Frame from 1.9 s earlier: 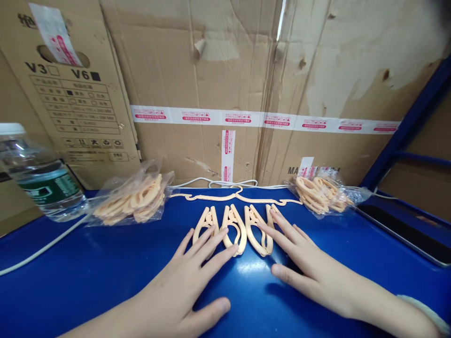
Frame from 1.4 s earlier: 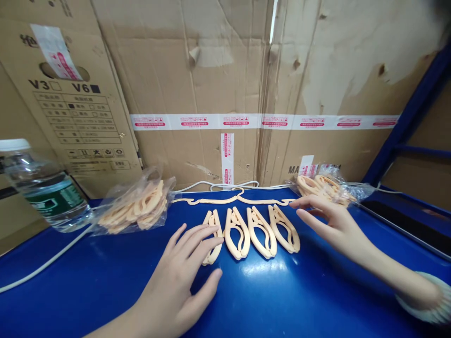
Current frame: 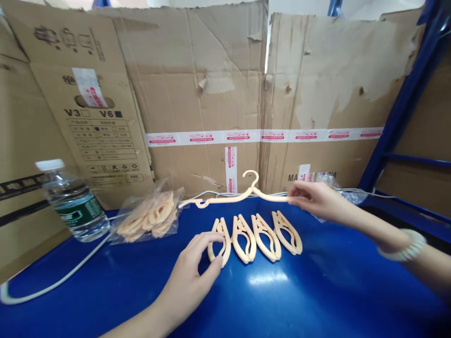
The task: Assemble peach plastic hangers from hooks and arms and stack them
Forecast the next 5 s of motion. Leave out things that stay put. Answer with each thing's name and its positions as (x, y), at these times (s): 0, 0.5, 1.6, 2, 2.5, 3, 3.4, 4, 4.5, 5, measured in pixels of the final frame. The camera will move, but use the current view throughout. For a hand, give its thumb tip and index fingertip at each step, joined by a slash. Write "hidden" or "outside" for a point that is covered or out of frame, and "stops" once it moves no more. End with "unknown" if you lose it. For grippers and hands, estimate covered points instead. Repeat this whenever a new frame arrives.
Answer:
peach folding hanger: (252, 190) (265, 192) (246, 223) (243, 220) (246, 226) (256, 271) (250, 265) (257, 264) (259, 260) (260, 265)
left hand: (219, 254)/(224, 241) (202, 237)/(194, 221) (223, 249)/(223, 235) (220, 249)/(223, 237) (221, 244)/(213, 225) (232, 253)/(228, 238) (234, 263)/(232, 244) (243, 287)/(250, 270) (245, 280)/(250, 259) (241, 277)/(245, 250)
right hand: (288, 200)/(291, 202) (297, 216)/(301, 218) (312, 233)/(290, 228) (297, 231)/(285, 211) (291, 228)/(281, 219) (286, 236)/(290, 230) (287, 289)/(266, 266) (294, 303)/(265, 264) (295, 300)/(267, 258) (301, 313)/(270, 272)

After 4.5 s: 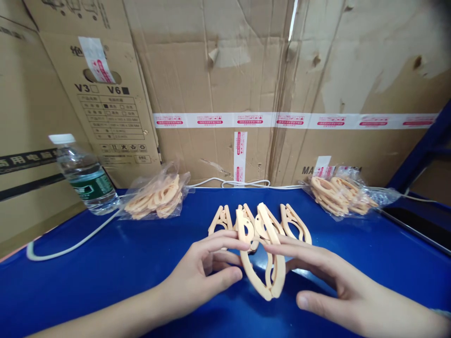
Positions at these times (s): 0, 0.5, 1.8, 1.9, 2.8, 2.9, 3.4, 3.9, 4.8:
peach folding hanger: (261, 253) (263, 259) (314, 228) (314, 228) (316, 225) (315, 224) (289, 202) stops
peach folding hanger: (221, 223) (221, 223) (221, 223) (221, 223) (218, 224) (217, 225) (212, 200) stops
peach folding hanger: (244, 221) (244, 221) (244, 221) (244, 221) (243, 225) (242, 224) (230, 199) stops
peach folding hanger: (271, 223) (271, 223) (271, 223) (271, 223) (268, 228) (267, 227) (249, 202) stops
peach folding hanger: (295, 225) (295, 225) (295, 225) (295, 225) (290, 219) (288, 218) (267, 198) stops
clear plastic bag: hidden hidden hidden hidden hidden hidden (143, 186) (133, 197) (269, 251)
left hand: (245, 272)/(251, 251) (240, 268)/(247, 241) (229, 271)/(253, 252) (229, 275)/(254, 258) (253, 304)/(252, 246) (251, 303)/(250, 244) (234, 236)/(235, 209) (190, 202)/(196, 179) (228, 278)/(252, 290)
right hand: (300, 301)/(271, 252) (305, 317)/(273, 267) (317, 245)/(305, 220) (317, 242)/(306, 219) (290, 285)/(270, 236) (286, 281)/(268, 233) (253, 229)/(248, 205) (258, 253)/(248, 226) (312, 187)/(297, 188)

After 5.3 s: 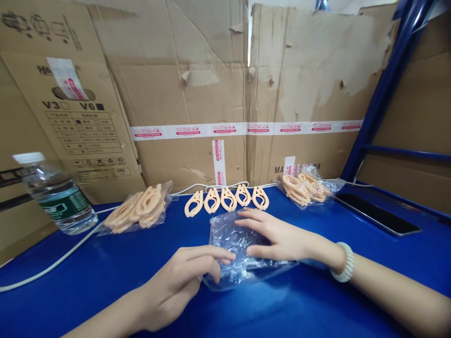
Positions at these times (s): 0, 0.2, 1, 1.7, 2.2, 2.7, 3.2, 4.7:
clear plastic bag: (247, 248) (246, 254) (233, 278) (234, 279) (255, 249) (212, 280) (225, 241) (240, 247)
left hand: (206, 273)/(219, 290) (209, 246)/(223, 253) (207, 232)/(209, 215) (204, 218)/(206, 220) (193, 212)/(190, 219) (193, 214)/(190, 216) (186, 208)/(181, 209) (213, 277)/(226, 277)
right hand: (248, 256)/(236, 223) (247, 275)/(232, 231) (246, 213)/(249, 225) (249, 207)/(252, 214) (262, 194)/(265, 202) (246, 215)/(247, 220) (248, 243)/(247, 234) unknown

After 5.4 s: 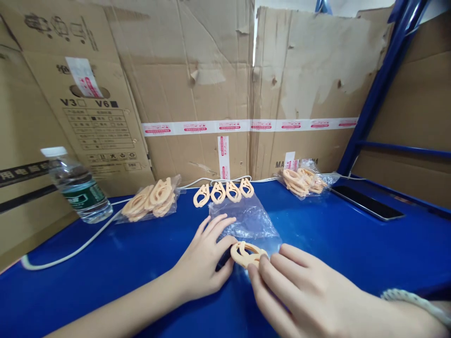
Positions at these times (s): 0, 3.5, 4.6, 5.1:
peach folding hanger: (249, 256) (241, 212) stops
peach folding hanger: (233, 192) (233, 192) (233, 192) (245, 191)
peach folding hanger: (247, 188) (259, 252) (220, 219) (220, 219)
clear plastic bag: (245, 228) (243, 236) stops
left hand: (227, 258)/(239, 247) (227, 277)/(246, 232) (225, 266)/(243, 248) (225, 264)/(242, 251)
right hand: (268, 286)/(251, 279) (273, 271)/(259, 277) (243, 188)/(231, 187) (256, 191)/(250, 187)

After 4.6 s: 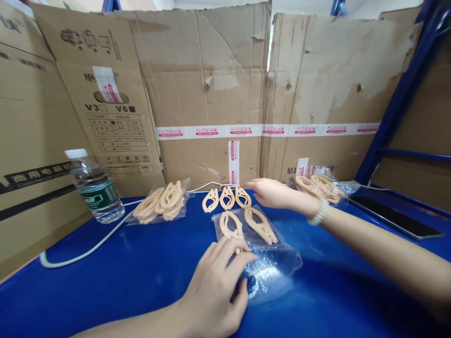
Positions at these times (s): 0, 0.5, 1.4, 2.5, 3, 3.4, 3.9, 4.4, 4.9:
peach folding hanger: (227, 198) (227, 198) (227, 198) (227, 198) (227, 198) (227, 199) (252, 193) (268, 267) (251, 218)
peach folding hanger: (243, 197) (255, 197) hidden (232, 229) (229, 224) stops
clear plastic bag: (255, 252) (256, 250) (256, 248) (246, 241) (253, 246) (254, 246) (254, 245) (250, 241) (247, 243)
left hand: (238, 280)/(258, 261) (238, 277)/(257, 264) (236, 269)/(256, 244) (229, 263)/(254, 242) (230, 259)/(245, 265) (230, 258)/(243, 267) (229, 256)/(246, 262) (227, 254)/(248, 236) (224, 266)/(252, 244)
right hand: (255, 195)/(243, 193) (268, 197)/(261, 194) unknown

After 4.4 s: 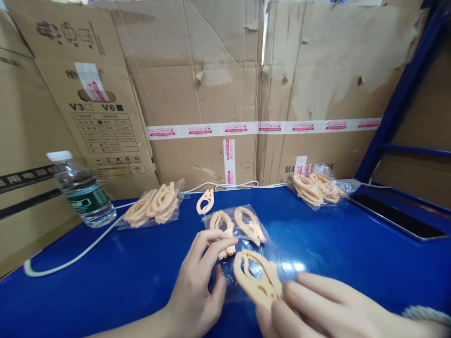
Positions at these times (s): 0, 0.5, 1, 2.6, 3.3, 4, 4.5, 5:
peach folding hanger: (205, 202) (205, 202) (205, 202) hidden (239, 219) (242, 218) (245, 228) (245, 230)
peach folding hanger: (258, 279) (244, 222) (242, 222) (242, 222) hidden hidden hidden hidden
peach folding hanger: (223, 230) (223, 230) (223, 230) (223, 230) (223, 230) (221, 228) (221, 240) (221, 241)
clear plastic bag: (241, 248) (238, 250) (246, 248) (237, 244) (239, 241) (240, 233) (238, 236) (237, 238)
left hand: (216, 262)/(239, 243) (214, 275)/(244, 252) (220, 267)/(238, 271) (212, 256)/(232, 233) (214, 254)/(234, 244) (216, 257)/(217, 265) (211, 248)/(208, 247) (206, 257)/(215, 266)
right hand: (273, 307)/(267, 316) (253, 246)/(255, 249) (234, 205)/(230, 203) unknown

